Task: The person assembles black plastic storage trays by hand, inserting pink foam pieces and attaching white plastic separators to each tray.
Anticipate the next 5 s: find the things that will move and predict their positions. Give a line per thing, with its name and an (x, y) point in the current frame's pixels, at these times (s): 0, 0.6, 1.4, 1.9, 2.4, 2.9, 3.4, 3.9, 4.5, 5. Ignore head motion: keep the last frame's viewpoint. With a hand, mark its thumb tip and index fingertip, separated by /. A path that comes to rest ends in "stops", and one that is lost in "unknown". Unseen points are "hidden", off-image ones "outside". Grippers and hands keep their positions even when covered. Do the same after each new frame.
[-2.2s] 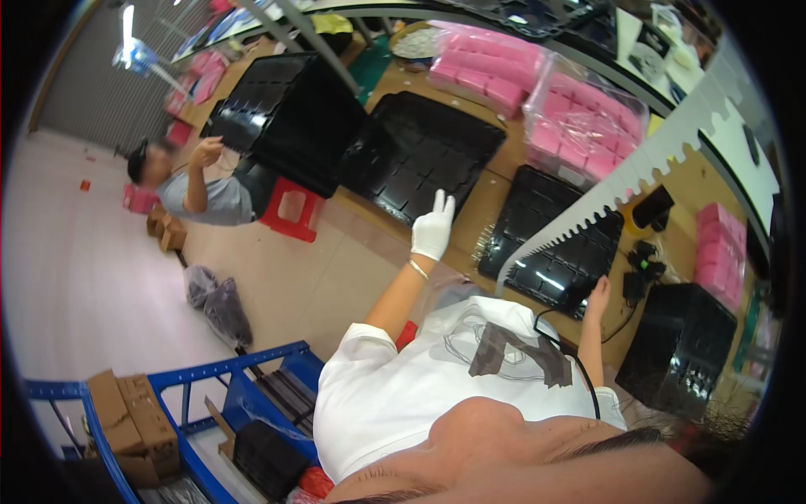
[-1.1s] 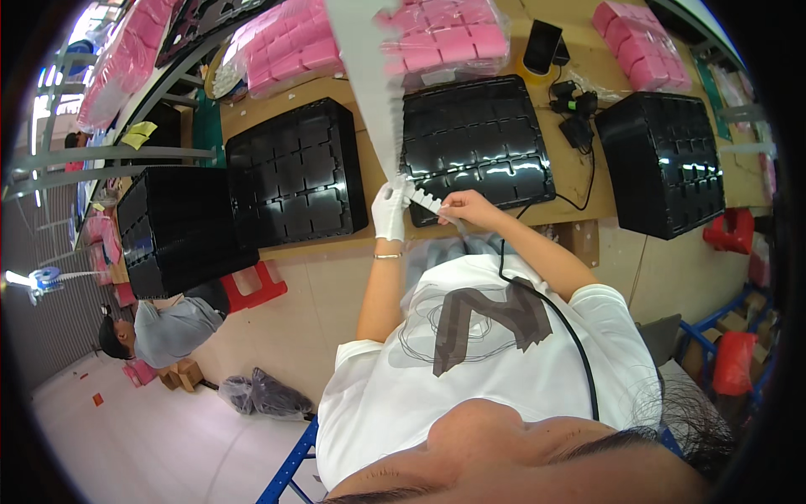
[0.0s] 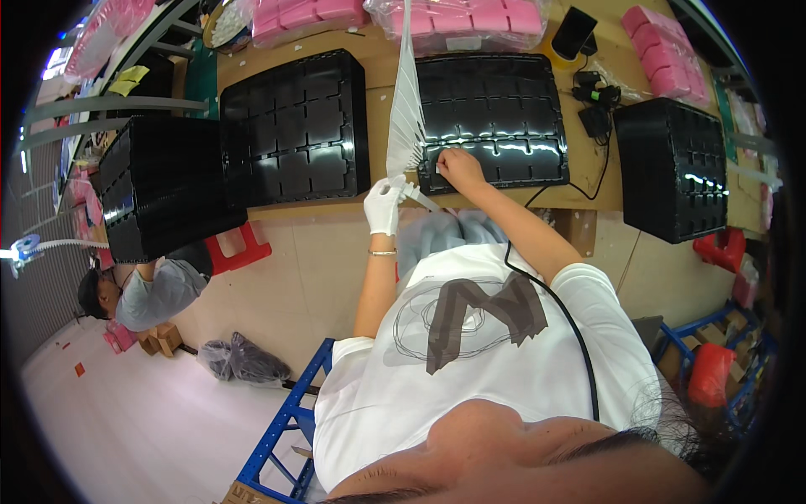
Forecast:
long white notched strip: (405, 113) (420, 96) (415, 89) (420, 87) (460, 90) (313, 101) (315, 146) (318, 142) (339, 152) (357, 108)
small white adhesive tab: hidden hidden hidden hidden hidden (506, 107) (529, 72) (528, 72) hidden hidden
left hand: (402, 178)/(401, 181) (398, 171)/(401, 173) (387, 158)/(389, 162) (388, 156)/(390, 170) (417, 145)/(414, 145) (435, 128)/(436, 127) (445, 132)/(445, 135) (451, 131)/(449, 133) (477, 131)/(473, 131) (475, 143)/(475, 143)
right hand: (440, 167)/(444, 163) (439, 171)/(438, 171) (425, 73)/(430, 68) (426, 71)/(431, 70) (445, 129)/(441, 130) (512, 107)/(512, 107) (530, 70)/(535, 69) (529, 69)/(533, 67) (505, 134)/(497, 133) (539, 161)/(542, 161)

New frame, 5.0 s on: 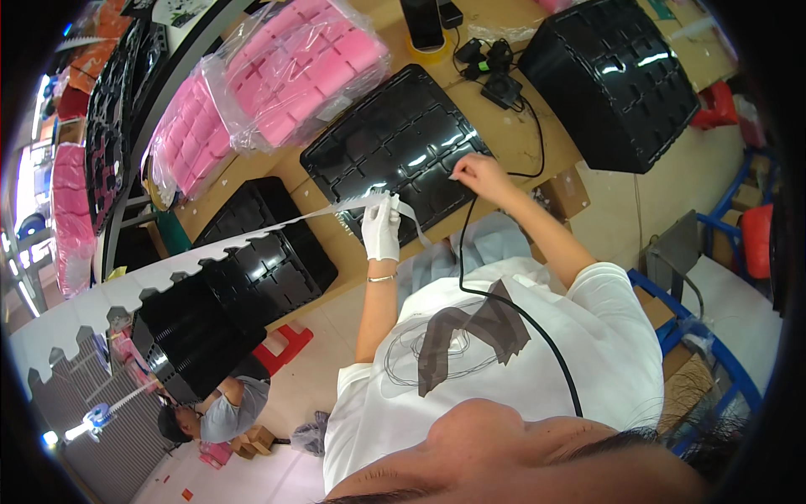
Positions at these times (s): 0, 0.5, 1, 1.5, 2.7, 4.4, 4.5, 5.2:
long white notched strip: (283, 224) (286, 233) (288, 228) (284, 228) (297, 347) (269, 304) stops
pink slotted foam sheet: hidden hidden hidden hidden hidden (319, 97) (319, 100) (379, 143)
left hand: (386, 202)/(387, 200) (393, 203)/(392, 198) (393, 201)/(393, 199) (395, 202)/(396, 200) (404, 269)/(404, 274) (299, 154)/(291, 143) (282, 166)/(289, 150) (364, 224)/(365, 229)
right hand: (456, 178)/(460, 175) (474, 165)/(479, 161) (474, 166)/(478, 159) (473, 165)/(479, 162) (501, 137)/(502, 130) (401, 65)/(398, 73) (400, 67)/(391, 84) (457, 156)/(463, 151)

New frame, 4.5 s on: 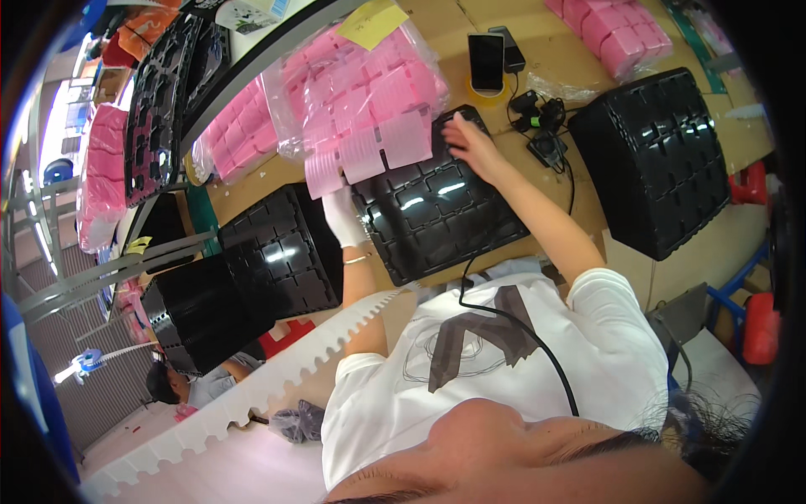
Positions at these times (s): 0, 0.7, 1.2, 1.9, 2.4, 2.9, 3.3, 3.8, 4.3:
long white notched strip: (321, 343) (321, 343) (321, 343) (321, 343) (321, 343) (321, 343) (321, 343) (321, 343) (377, 231)
black plastic tray: (436, 200) (436, 200) (436, 200) (436, 200) (436, 200) (436, 200) (436, 200) (426, 207) (420, 211)
pink slotted foam sheet: (369, 126) (419, 177) (430, 194) stops
left hand: (324, 187)/(333, 170) (391, 252)/(391, 256) (402, 257)/(394, 261) (389, 254)/(369, 253) (390, 192)/(367, 177) (401, 213)/(376, 197) (417, 282)/(407, 263) (391, 277)/(384, 266) (385, 261)/(390, 263)
right hand: (455, 115)/(442, 127) (491, 207)/(497, 202) (499, 211)/(508, 211) (503, 198)/(515, 194) (458, 157)/(456, 135) (469, 188)/(462, 169) (506, 248)/(504, 228) (510, 214)/(505, 203) (421, 282)/(419, 273)

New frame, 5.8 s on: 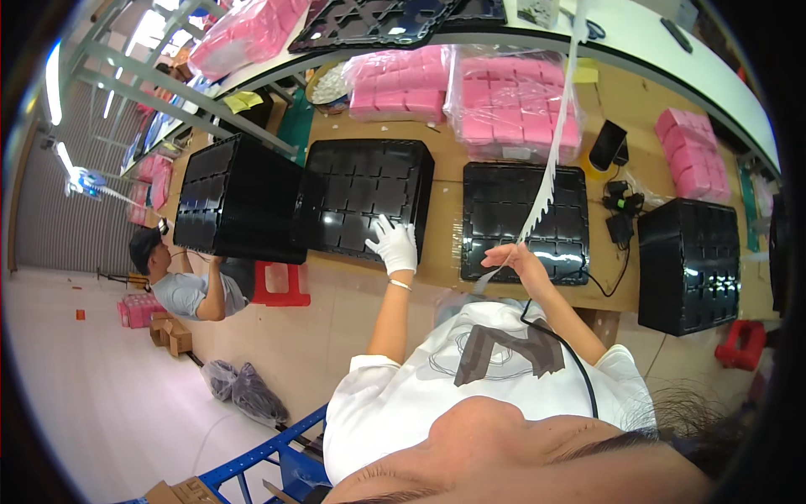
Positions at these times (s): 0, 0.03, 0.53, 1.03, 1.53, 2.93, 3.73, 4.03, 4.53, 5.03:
long white notched strip: (547, 189) (547, 189) (542, 177) (460, 185) (446, 183) (465, 201) (478, 215) (479, 217) (481, 206) (481, 203)
left hand: (413, 228)/(402, 232) (412, 225)/(400, 230) (469, 256)/(456, 237) (425, 230)/(439, 252) (405, 245)/(431, 255) (449, 258)/(449, 260) (449, 262)/(448, 266) (450, 261)/(449, 265) (452, 254)/(453, 252) (448, 249)/(449, 246)
right hand: (524, 241)/(488, 256) (524, 241)/(489, 256) (489, 234)/(491, 236) (475, 271)/(467, 281) (482, 275)/(472, 277) (477, 271)/(479, 270) (482, 258)/(485, 255) (482, 259)/(485, 256) (471, 263)/(471, 262) (468, 258)/(469, 258)

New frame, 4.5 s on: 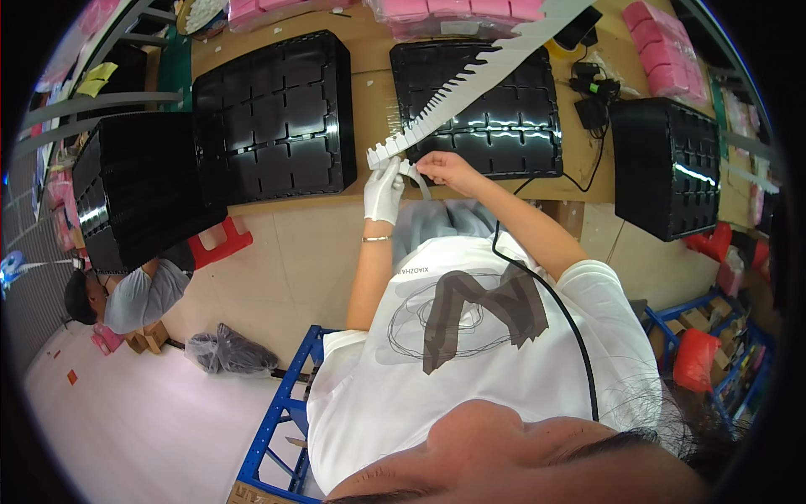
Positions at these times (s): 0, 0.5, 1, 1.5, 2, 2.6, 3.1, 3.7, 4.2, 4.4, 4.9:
long white notched strip: (441, 111) (445, 110) (430, 130) (436, 115) (451, 110) (534, 110) (529, 116) (434, 99) (506, 97) (501, 97) (486, 92)
small white adhesive tab: hidden (410, 162) (416, 62) (414, 62) (421, 87) hidden hidden hidden hidden hidden hidden
left hand: (394, 163)/(395, 160) (387, 158)/(387, 153) (391, 159)/(391, 156) (392, 157)/(393, 152) (396, 155)/(395, 150) (426, 142)/(426, 138) (447, 151)/(445, 147) (469, 150)/(464, 154) (496, 144)/(493, 142) (491, 149)/(489, 146) (487, 158)/(486, 158)
right hand: (421, 169)/(420, 167) (416, 165)/(417, 164) (419, 62)/(424, 58) (415, 59)/(421, 56) (424, 84)/(424, 83) (470, 135)/(471, 133) (522, 59)/(527, 57) (525, 73)/(527, 72) (505, 156)/(504, 155) (525, 161)/(528, 160) (539, 155)/(544, 153)

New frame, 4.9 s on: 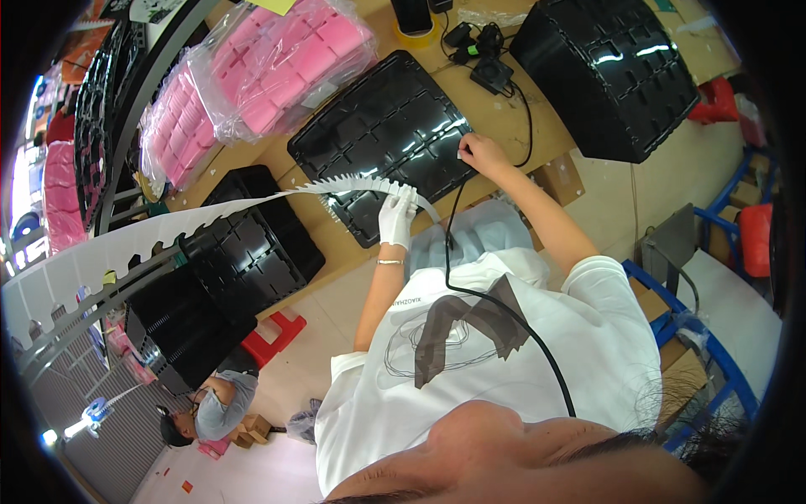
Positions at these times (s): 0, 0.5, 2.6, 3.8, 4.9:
long white notched strip: (302, 190) (305, 192) (243, 237) stops
pink slotted foam sheet: hidden hidden (278, 76) (374, 149) (374, 145)
left hand: (407, 192)/(409, 190) (412, 196)/(413, 195) (301, 106)/(294, 96) (364, 223)/(363, 226) (341, 184)/(318, 177)
right hand: (462, 154)/(465, 148) (463, 163)/(466, 160) (327, 62)/(328, 55) (455, 149)/(461, 145) (432, 111)/(432, 94)

